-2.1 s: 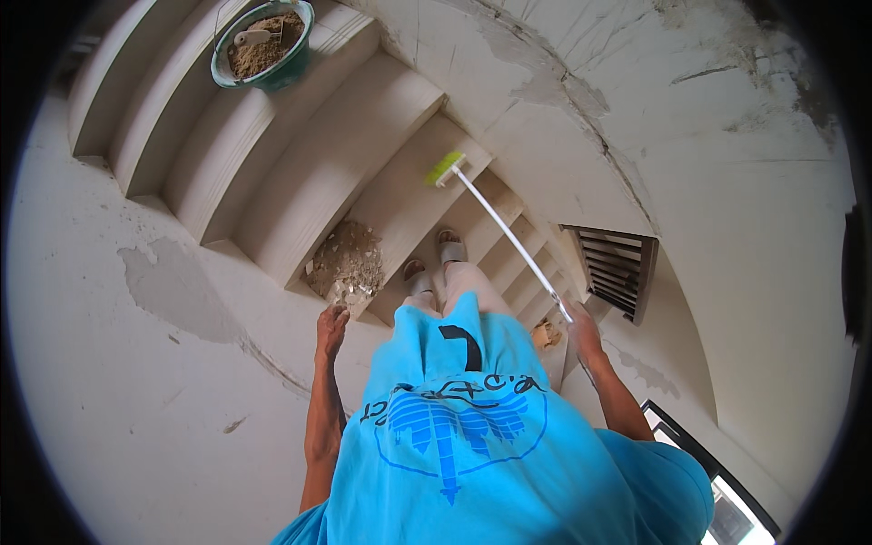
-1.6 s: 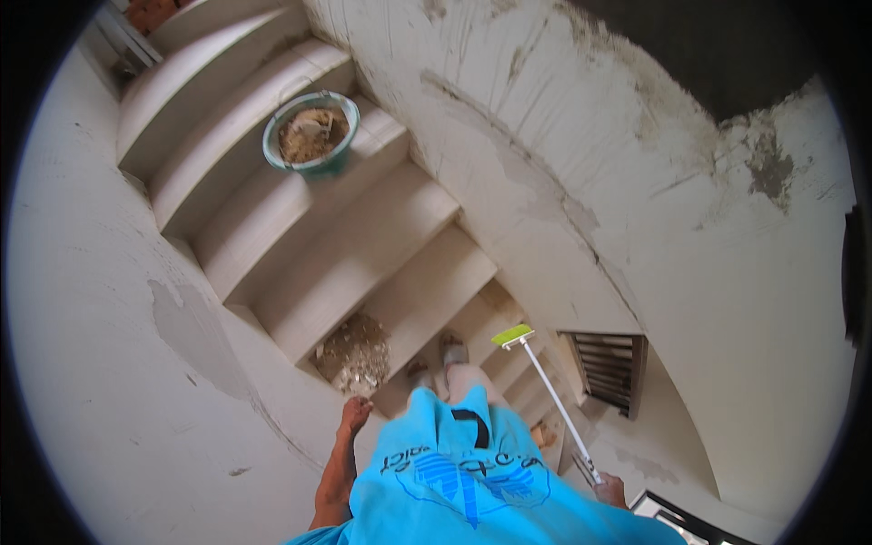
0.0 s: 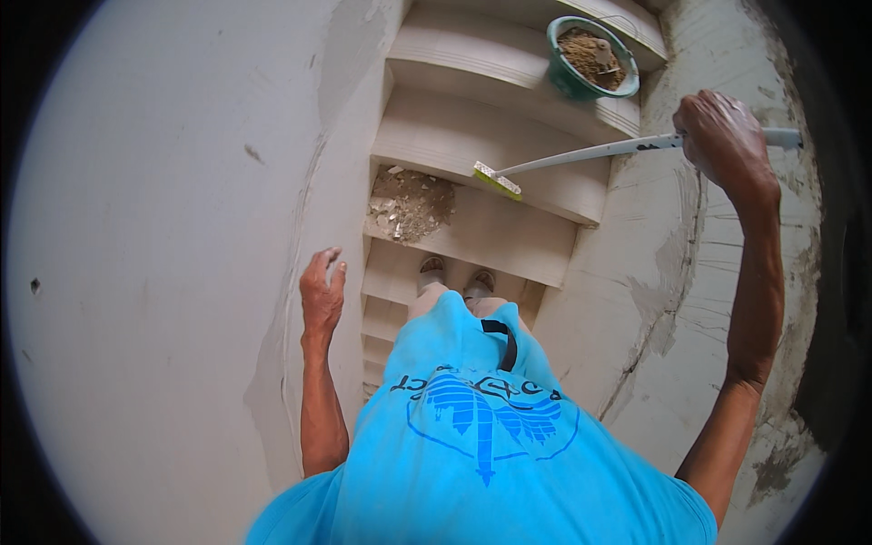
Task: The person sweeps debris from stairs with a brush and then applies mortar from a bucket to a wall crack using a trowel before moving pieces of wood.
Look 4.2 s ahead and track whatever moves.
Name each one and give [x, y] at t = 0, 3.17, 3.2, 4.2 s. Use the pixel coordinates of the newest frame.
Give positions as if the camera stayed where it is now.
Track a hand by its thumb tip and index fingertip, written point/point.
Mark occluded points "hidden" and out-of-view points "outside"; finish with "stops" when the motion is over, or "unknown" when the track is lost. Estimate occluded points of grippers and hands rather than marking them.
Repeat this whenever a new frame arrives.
white-handled brush with green bristles: [613, 149] [431, 283] [435, 281] [406, 259]
left hand: [340, 266]/[338, 252] [283, 415]/[264, 419] [283, 415]/[264, 419] [457, 428]/[458, 424]
right hand: [699, 129]/[695, 129] [487, 253]/[464, 252] [489, 253]/[465, 252] [426, 239]/[428, 233]

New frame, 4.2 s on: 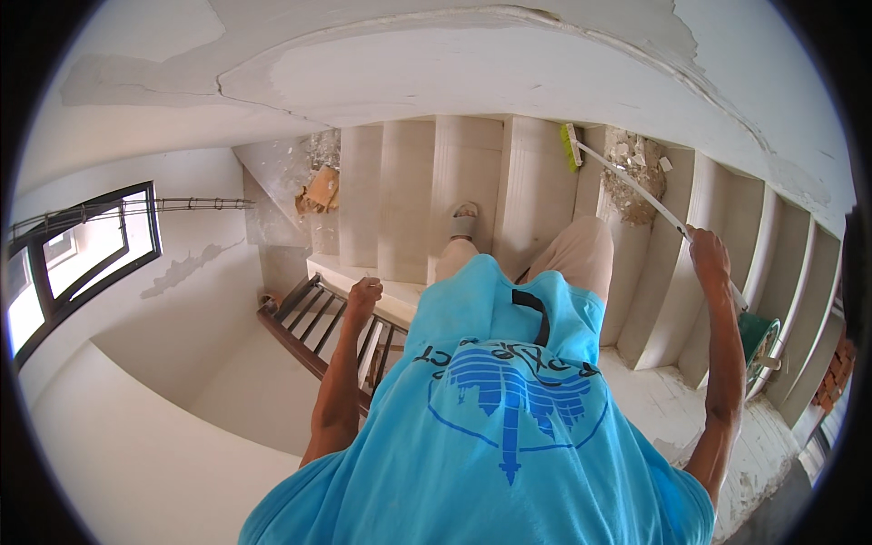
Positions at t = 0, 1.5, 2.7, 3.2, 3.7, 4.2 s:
white-handled brush with green bristles: [657, 204] [662, 208] [595, 317] [608, 338] [599, 331] [588, 335]
left hand: [380, 287]/[380, 284] [397, 188]/[391, 182] [324, 249]/[328, 245] [333, 245]/[333, 239] [359, 153]/[360, 139] [547, 59]/[568, 51]
right hand: [696, 238]/[694, 236] [684, 230]/[681, 224] [614, 316]/[613, 317] [629, 342]/[628, 342] [620, 343]/[619, 343] [599, 338]/[598, 340]

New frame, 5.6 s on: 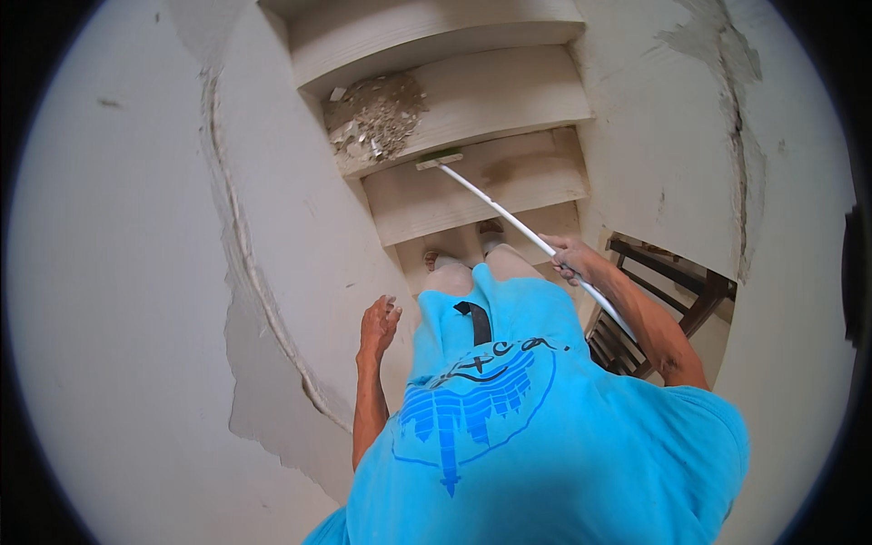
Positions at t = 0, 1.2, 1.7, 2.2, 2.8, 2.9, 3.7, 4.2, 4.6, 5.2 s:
white-handled brush with green bristles: [535, 240] [558, 322] [485, 297] [561, 335] [545, 266] [556, 267] [536, 297] [571, 334] [566, 255] [579, 255]
left hand: [398, 311]/[393, 301] [387, 264]/[385, 261] [379, 264]/[377, 259] [386, 269]/[384, 263] [367, 258]/[366, 253] [367, 263]/[367, 258] [383, 252]/[381, 246] [378, 256]/[378, 250] [368, 241]/[368, 235] [403, 234]/[401, 227]
right hand: [555, 262]/[540, 239] [563, 369]/[563, 341] [498, 317]/[486, 309] [563, 361]/[557, 343] [551, 282]/[541, 270] [560, 281]/[550, 269] [539, 322]/[532, 303] [567, 358]/[565, 343] [566, 273]/[560, 258] [581, 269]/[575, 256]

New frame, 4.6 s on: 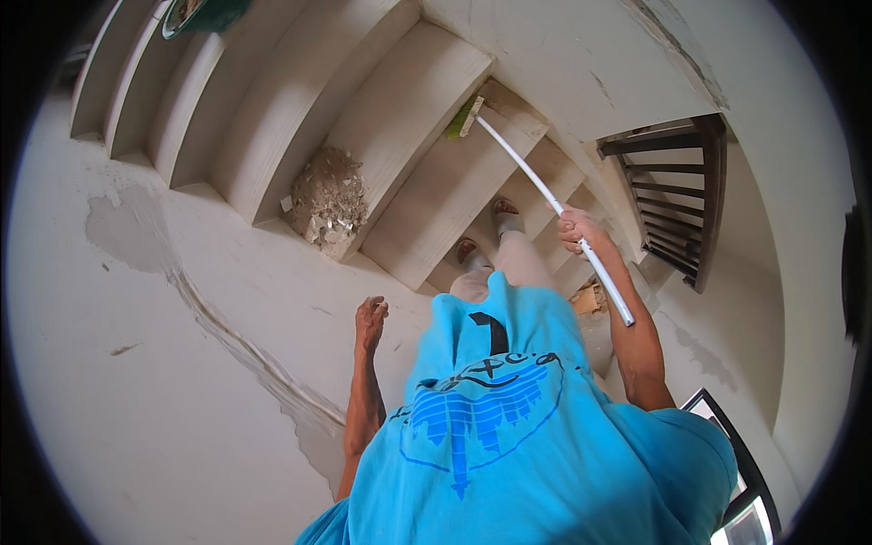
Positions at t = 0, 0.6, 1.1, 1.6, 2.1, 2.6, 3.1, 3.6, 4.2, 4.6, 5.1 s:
white-handled brush with green bristles: [553, 202] [566, 192] [564, 198] [598, 253] [605, 260] [581, 192] [603, 257] [593, 243] [588, 171] [596, 184] [580, 195]
left hand: [386, 305]/[385, 299] [406, 282]/[404, 276] [406, 288]/[404, 282] [401, 297]/[400, 294] [395, 297]/[394, 290] [396, 293]/[394, 287] [405, 301]/[403, 295] [392, 291]/[390, 284] [398, 303]/[396, 296] [407, 308]/[405, 303] [408, 298]/[406, 294]
right hand: [563, 218]/[550, 207] [576, 204]/[564, 195] [574, 215]/[561, 206] [608, 278]/[596, 264] [612, 294]/[604, 274] [606, 225]/[589, 197] [614, 297]/[611, 264] [606, 286]/[601, 253] [624, 198]/[599, 173] [634, 220]/[618, 192] [593, 217]/[582, 194]

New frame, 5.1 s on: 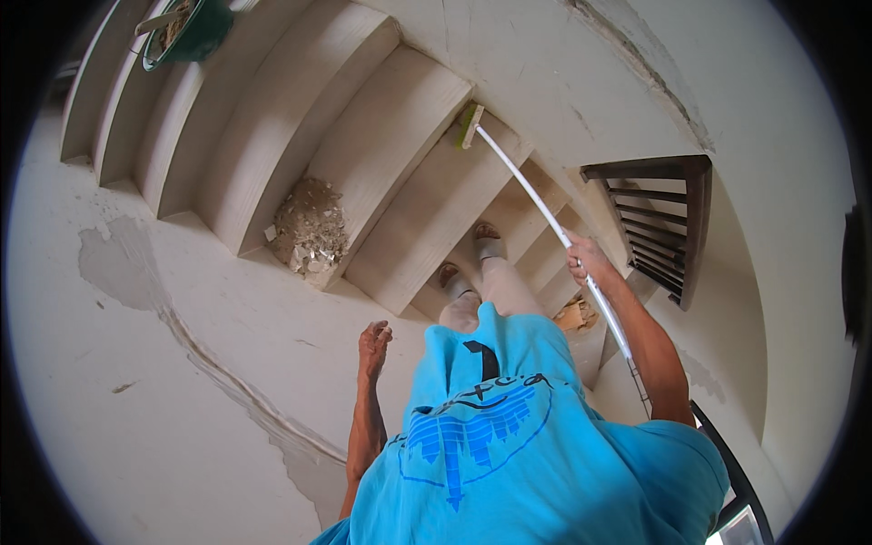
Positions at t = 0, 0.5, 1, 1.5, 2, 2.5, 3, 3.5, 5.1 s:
white-handled brush with green bristles: [559, 230] [555, 240] [578, 304] [579, 301] [540, 223] [551, 221] [525, 273] [542, 227] [545, 246]
left hand: [388, 330]/[388, 324] [388, 332]/[388, 326] [383, 320]/[382, 313] [377, 322]/[377, 315] [376, 321]/[374, 313] [384, 335]/[383, 329] stops
right hand: [571, 254]/[561, 229] [564, 251]/[555, 239] [584, 324]/[579, 306] [580, 320]/[580, 300] [545, 237]/[539, 216] [564, 243]/[554, 219] [546, 295]/[532, 273] [549, 241]/[542, 220] [553, 258]/[545, 244]

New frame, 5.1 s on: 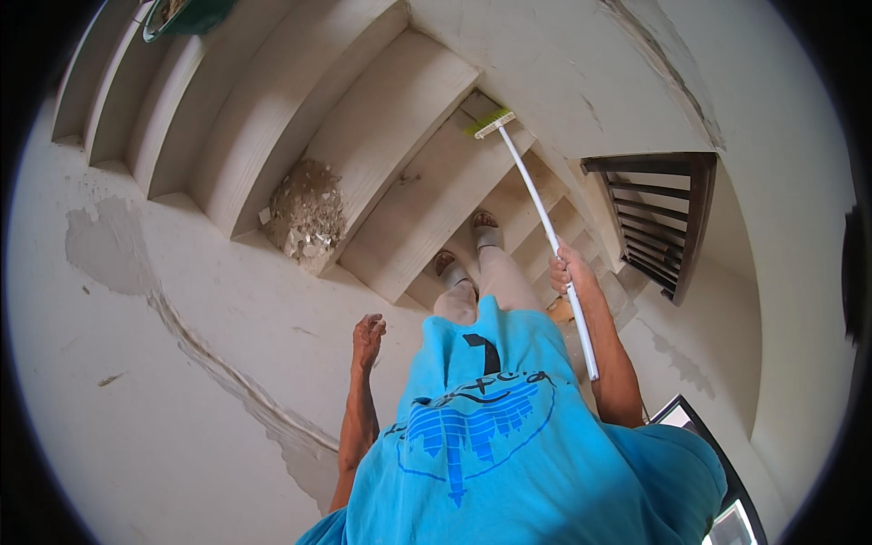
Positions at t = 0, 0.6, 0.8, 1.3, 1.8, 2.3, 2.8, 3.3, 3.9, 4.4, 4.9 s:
white-handled brush with green bristles: [550, 234] [545, 227] [548, 218] [583, 296] [564, 252] [526, 226] [496, 270] [505, 292] [524, 268] [576, 305] [483, 285]
right hand: [558, 246]/[549, 232] [551, 239]/[545, 223] [557, 228]/[546, 218] [590, 316]/[585, 303] [570, 266]/[564, 255] [534, 241]/[526, 225] [511, 291]/[500, 272] [520, 312]/[509, 291] [540, 294]/[531, 270] [585, 333]/[577, 313] [492, 294]/[477, 281]

